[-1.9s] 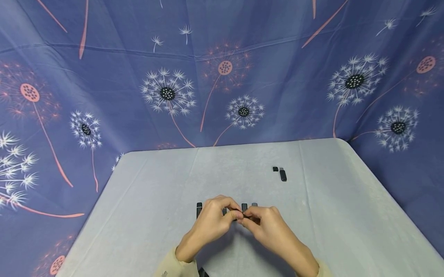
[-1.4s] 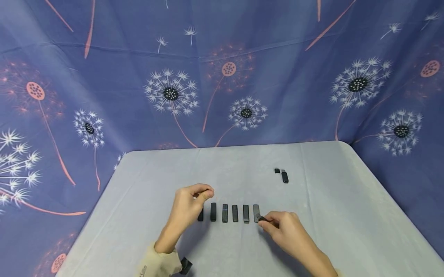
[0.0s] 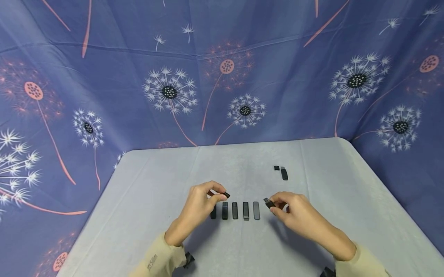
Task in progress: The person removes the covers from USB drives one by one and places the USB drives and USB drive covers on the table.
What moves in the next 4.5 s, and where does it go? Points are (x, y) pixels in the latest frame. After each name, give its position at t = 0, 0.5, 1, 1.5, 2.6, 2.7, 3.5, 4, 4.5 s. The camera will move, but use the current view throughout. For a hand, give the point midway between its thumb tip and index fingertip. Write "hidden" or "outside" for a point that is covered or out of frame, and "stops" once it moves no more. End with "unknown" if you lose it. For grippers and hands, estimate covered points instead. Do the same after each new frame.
black USB drive: (270, 204) (273, 204) (279, 195) (278, 178) (275, 164) (274, 164) (273, 174) stops
black USB drive cap: (227, 195) (227, 193) (229, 186) (236, 177) (251, 168) (251, 167) (259, 168) (262, 170) (263, 170)
left hand: (230, 197) (232, 194) (235, 187) (243, 177) (257, 167) (258, 167) (264, 168) (268, 171) (270, 172)
right hand: (274, 210) (278, 207) (284, 196) (284, 177) (281, 161) (280, 161) (279, 172) stops

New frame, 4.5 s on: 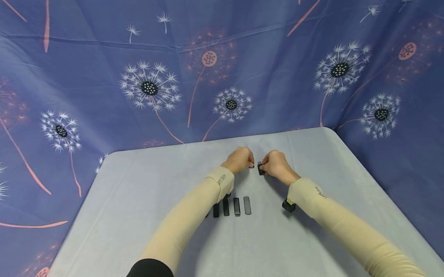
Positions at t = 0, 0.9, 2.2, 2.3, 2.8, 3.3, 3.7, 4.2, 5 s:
left hand: (258, 166) (259, 163) (258, 161) (257, 160) (247, 163) (241, 179) (238, 190) (233, 203) (226, 215)
right hand: (266, 168) (266, 168) (268, 165) (269, 165) (271, 177) (267, 194) (269, 199) (264, 208) (251, 215)

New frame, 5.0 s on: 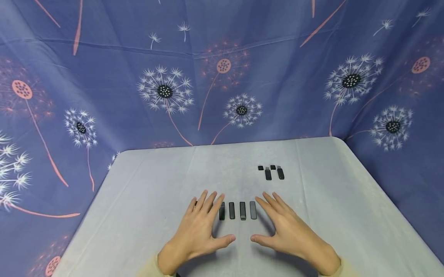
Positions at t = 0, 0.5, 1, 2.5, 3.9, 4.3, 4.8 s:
gray USB drive: (253, 211) (253, 211) (253, 211) (252, 211) (253, 208) (255, 202) (256, 201)
right hand: (258, 218) (260, 211) (263, 208) (259, 214) (259, 213) (260, 208) (261, 206)

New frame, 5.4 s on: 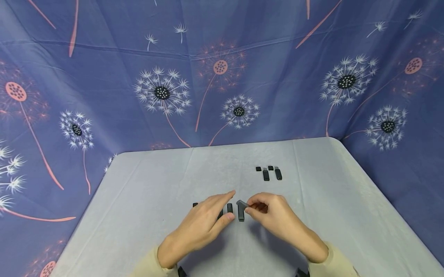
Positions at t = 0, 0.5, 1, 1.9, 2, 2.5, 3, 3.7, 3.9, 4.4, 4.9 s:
gray USB drive: (246, 206) (240, 214) (240, 216) (242, 222) (242, 222) (242, 226) stops
gray USB drive cap: (240, 202) (234, 212) (234, 213) (236, 219) (236, 219) (235, 223) stops
left hand: (239, 205) (242, 215) (241, 218) (243, 224) (243, 224) (244, 231) (244, 229) (240, 230) stops
right hand: (250, 212) (241, 220) (240, 221) (239, 228) (239, 228) (241, 231) (241, 233) (238, 235) (239, 236) stops

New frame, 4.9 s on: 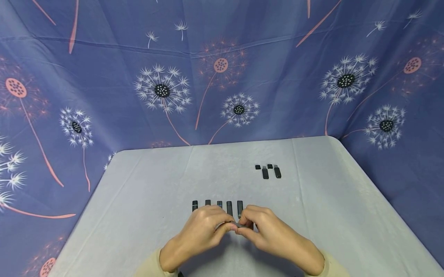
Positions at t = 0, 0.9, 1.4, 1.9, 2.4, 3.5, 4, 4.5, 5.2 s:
gray USB drive: (241, 225) (241, 225) (249, 218) (250, 211) (244, 197) (257, 166) (260, 162) (256, 163) (254, 167)
gray USB drive cap: (234, 223) (234, 223) (213, 206) (212, 200) (214, 194) (208, 190) (212, 193) stops
left hand: (241, 230) (237, 225) (220, 209) (218, 199) (218, 196) (212, 192) (216, 194) stops
right hand: (241, 234) (245, 233) (253, 226) (253, 218) (249, 202) (262, 165) (264, 160) (261, 160) (259, 164)

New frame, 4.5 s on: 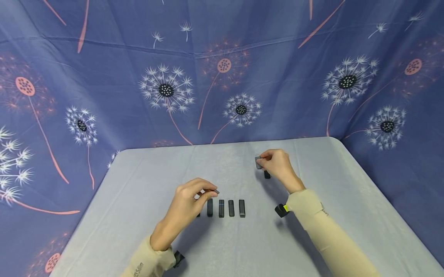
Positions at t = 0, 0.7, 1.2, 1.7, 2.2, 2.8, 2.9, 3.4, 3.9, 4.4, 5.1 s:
gray USB drive: (258, 162) (256, 166) (255, 172) stops
gray USB drive cap: (217, 192) (216, 192) (220, 186) (227, 179) (229, 178) (236, 173) (238, 172) (248, 170) stops
left hand: (221, 193) (220, 194) (224, 188) (232, 181) (235, 178) (241, 174) (243, 173) (254, 169) stops
right hand: (263, 159) (261, 164) (260, 168) stops

